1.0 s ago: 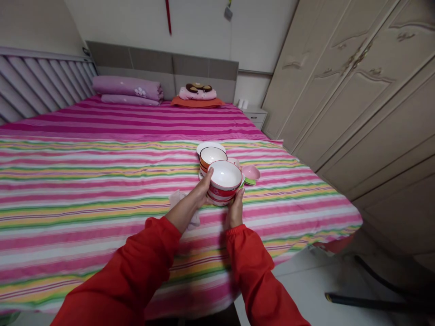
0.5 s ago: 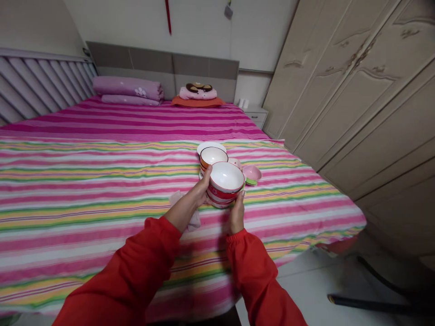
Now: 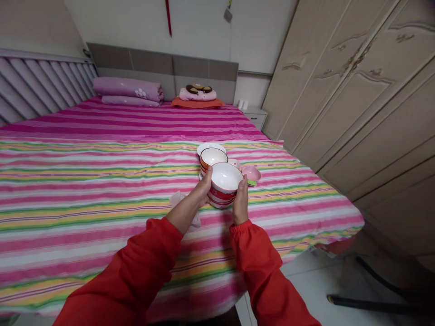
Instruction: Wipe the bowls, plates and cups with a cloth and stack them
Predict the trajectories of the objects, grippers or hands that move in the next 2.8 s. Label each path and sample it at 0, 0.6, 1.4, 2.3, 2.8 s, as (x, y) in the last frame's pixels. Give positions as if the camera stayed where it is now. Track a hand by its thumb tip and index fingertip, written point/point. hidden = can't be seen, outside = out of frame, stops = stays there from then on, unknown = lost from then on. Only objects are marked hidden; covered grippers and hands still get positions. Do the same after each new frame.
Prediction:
pale grey cloth: (182, 207) (182, 207) (136, 209) (68, 224) (68, 224)
left hand: (211, 164)/(226, 173) (205, 177)/(208, 175) (131, 208)/(140, 199) (140, 279)/(144, 234) (115, 254)/(74, 217)
right hand: (244, 180)/(246, 173) (237, 180)/(246, 174) (235, 180)/(247, 173) (212, 270)/(224, 237) (192, 237)/(211, 202)

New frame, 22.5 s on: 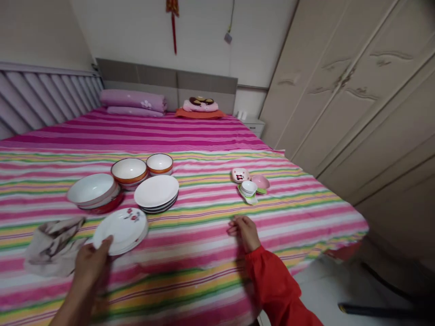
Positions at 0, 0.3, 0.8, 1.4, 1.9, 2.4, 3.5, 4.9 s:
small white floral plates: (121, 231) (118, 229) (114, 227) (114, 226) (114, 225) (112, 226) (115, 225) (111, 226)
small white cups on green handled dish: (248, 190) (248, 190) (246, 192) (207, 187) (182, 180) stops
pink cartoon-print bowls: (240, 176) (240, 176) (240, 176) (240, 176) (240, 176) (238, 177) (220, 197) (220, 197)
pink bowl with green handle: (260, 183) (260, 183) (260, 183) (260, 183) (260, 183) (260, 183) (260, 183) (225, 192)
right hand: (233, 214)/(235, 219) (254, 201)/(256, 205) (247, 201)/(251, 201) (211, 196)/(214, 193) (186, 187)/(188, 184) (237, 177)/(235, 177) (263, 186)/(263, 189) (227, 194)/(227, 191)

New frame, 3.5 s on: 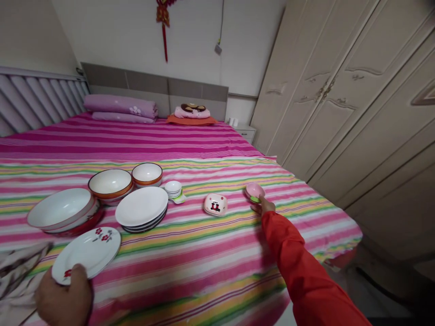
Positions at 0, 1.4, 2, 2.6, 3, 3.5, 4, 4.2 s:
small white floral plates: (87, 254) (79, 258) (66, 265) outside outside outside outside outside
pink cartoon-print bowls: (215, 205) (215, 205) (200, 224) (169, 250) (106, 273) (92, 262) stops
pink bowl with green handle: (255, 191) (219, 203) (205, 216) (174, 238) (109, 254) (85, 246) stops
left hand: (82, 262)/(73, 262) (78, 266)/(66, 261) (73, 267)/(56, 264) (97, 290)/(90, 274) (83, 286)/(77, 263) (60, 267)/(58, 255) (56, 269)/(52, 258) (51, 271)/(48, 261)
right hand: (259, 194)/(259, 197) (221, 205)/(222, 202) (209, 217)/(206, 208) (180, 241)/(177, 233) (122, 254)/(117, 246) (98, 248)/(95, 240) (89, 243)/(100, 232) (110, 246)/(122, 235)

